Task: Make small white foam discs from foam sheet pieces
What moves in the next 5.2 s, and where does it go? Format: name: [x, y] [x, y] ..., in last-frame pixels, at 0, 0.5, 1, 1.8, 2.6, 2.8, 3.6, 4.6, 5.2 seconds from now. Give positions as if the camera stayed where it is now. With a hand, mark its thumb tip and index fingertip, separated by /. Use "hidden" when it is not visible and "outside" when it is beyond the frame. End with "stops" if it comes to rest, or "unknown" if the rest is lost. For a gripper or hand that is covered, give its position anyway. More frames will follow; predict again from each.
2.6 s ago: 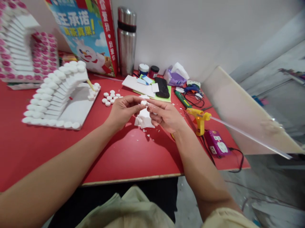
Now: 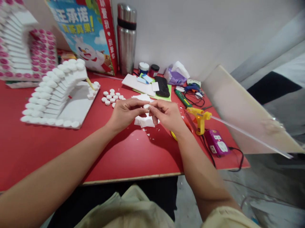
left hand: [151, 110]/[150, 104] [150, 110]/[146, 108] [150, 108]/[144, 104] [148, 109]/[148, 104] [151, 108]/[146, 104] [150, 107]/[146, 103] [150, 113]/[146, 108] [147, 110]/[145, 109] [146, 103]/[144, 104]
right hand: [147, 106]/[149, 113] [146, 107]/[148, 112] [153, 95]/[149, 105] [147, 106]/[144, 106] [146, 105]/[149, 110] [146, 104]/[148, 109] [147, 110]/[146, 116] [144, 108]/[144, 112] [156, 94]/[151, 103]

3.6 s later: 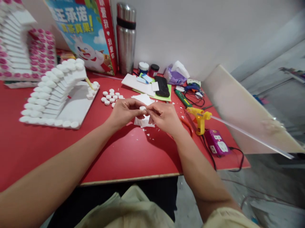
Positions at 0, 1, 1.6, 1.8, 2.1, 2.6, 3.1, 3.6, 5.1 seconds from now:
small white foam disc with white wrapping: [142, 108] [142, 108] [143, 102] [141, 104] [141, 104] [145, 105] [145, 104] [144, 103] [140, 98]
yellow hot glue gun: [200, 116] [200, 116] [200, 116] [200, 116] [200, 116] [200, 116] [200, 116] [200, 116] [187, 95]
left hand: [150, 113]/[146, 108] [146, 110]/[145, 109] [146, 103]/[144, 104] [143, 104]/[143, 106] [144, 104]/[145, 105] [149, 106]/[147, 106] [150, 106]/[146, 106] [149, 104]/[146, 104] [143, 100]/[142, 100]
right hand: [147, 110]/[146, 116] [143, 108]/[144, 112] [156, 94]/[151, 103] [155, 96]/[149, 102] [151, 100]/[149, 101] [148, 104]/[149, 105] [147, 104]/[146, 107] [154, 99]/[153, 105] [176, 102]/[173, 106]

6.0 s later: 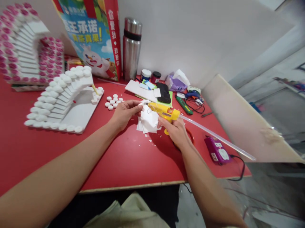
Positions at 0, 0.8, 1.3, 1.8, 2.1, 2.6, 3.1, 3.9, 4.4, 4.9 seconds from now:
small white foam disc with white wrapping: [143, 103] [144, 103] [144, 103] [144, 103] [143, 104] [145, 106] [145, 107] [150, 111] stops
yellow hot glue gun: [165, 113] [166, 113] [165, 113] [165, 113] [177, 112] [199, 122] stops
left hand: [144, 107]/[142, 105] [146, 107]/[142, 106] [146, 107]/[143, 107] [146, 106]/[142, 106] [145, 107]/[142, 106] [146, 109]/[143, 108] [147, 109]/[145, 109] [152, 113]/[149, 112] [153, 114]/[149, 114] [154, 115]/[149, 115]
right hand: [159, 117]/[159, 127] [159, 117]/[162, 126] [158, 117]/[159, 125] [159, 118]/[159, 124] [169, 115]/[170, 123] [192, 122]/[193, 125] [198, 132]/[201, 131] [154, 112]/[152, 110] [154, 113]/[153, 111] [154, 113]/[152, 112]

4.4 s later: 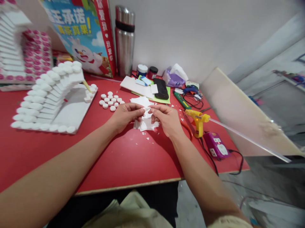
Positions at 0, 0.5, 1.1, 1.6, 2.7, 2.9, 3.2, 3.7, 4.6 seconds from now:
small white foam disc with white wrapping: [147, 110] [147, 110] [147, 111] [147, 110] [143, 109] [143, 109] [142, 108] [140, 107] [142, 108]
left hand: [149, 111]/[145, 111] [150, 112]/[145, 112] [149, 112]/[146, 112] [151, 113]/[146, 112] [147, 112]/[142, 110] [146, 112]/[141, 110] [147, 113]/[140, 110] [146, 110]/[136, 109] [146, 108]/[138, 108]
right hand: [150, 109]/[149, 108] [150, 110]/[149, 109] [151, 111]/[149, 112] [151, 111]/[148, 111] [149, 115]/[143, 109] [149, 115]/[143, 109] [148, 116]/[142, 108] [147, 117]/[138, 105] [147, 118]/[139, 101]

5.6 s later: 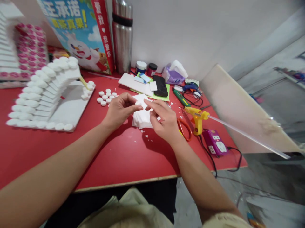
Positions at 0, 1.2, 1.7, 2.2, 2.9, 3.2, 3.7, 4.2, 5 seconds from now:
small white foam disc with white wrapping: [139, 104] [143, 107] [144, 109] stops
left hand: [145, 109]/[135, 105] [148, 112]/[142, 107] [149, 113]/[145, 110] [150, 115]/[149, 107] [149, 111]/[148, 106] [149, 112]/[147, 110] [148, 109]/[148, 110] [149, 111]/[148, 111] [147, 112]/[149, 107]
right hand: [152, 113]/[141, 101] [151, 107]/[154, 100] [147, 109]/[150, 109] [144, 108]/[148, 109] [149, 106]/[150, 106] [147, 109]/[149, 110] stops

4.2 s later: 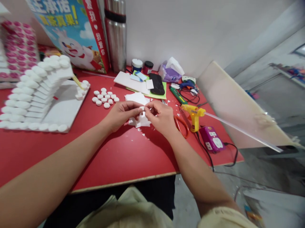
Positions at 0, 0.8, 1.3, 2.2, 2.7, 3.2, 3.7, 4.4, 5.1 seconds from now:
small white foam disc with white wrapping: [142, 108] [142, 107] [142, 107] [141, 108] [140, 104] [139, 104] [138, 104] [137, 102] [131, 98]
yellow hot glue gun: [194, 113] [194, 113] [194, 113] [194, 113] [194, 113] [194, 113] [194, 113] [198, 105] [156, 105]
left hand: [145, 110]/[145, 110] [143, 110]/[145, 105] [144, 108]/[144, 107] [142, 107]/[141, 107] [144, 108]/[143, 102] [143, 106]/[142, 102] [141, 105]/[139, 103] [137, 104]/[137, 102] [133, 99]/[131, 98]
right hand: [145, 108]/[145, 112] [144, 108]/[146, 110] [146, 106]/[147, 106] [145, 106]/[143, 107] [149, 104]/[147, 104] [152, 97]/[155, 114] [197, 126]/[200, 127] [188, 108]/[188, 110] [151, 109]/[153, 118]

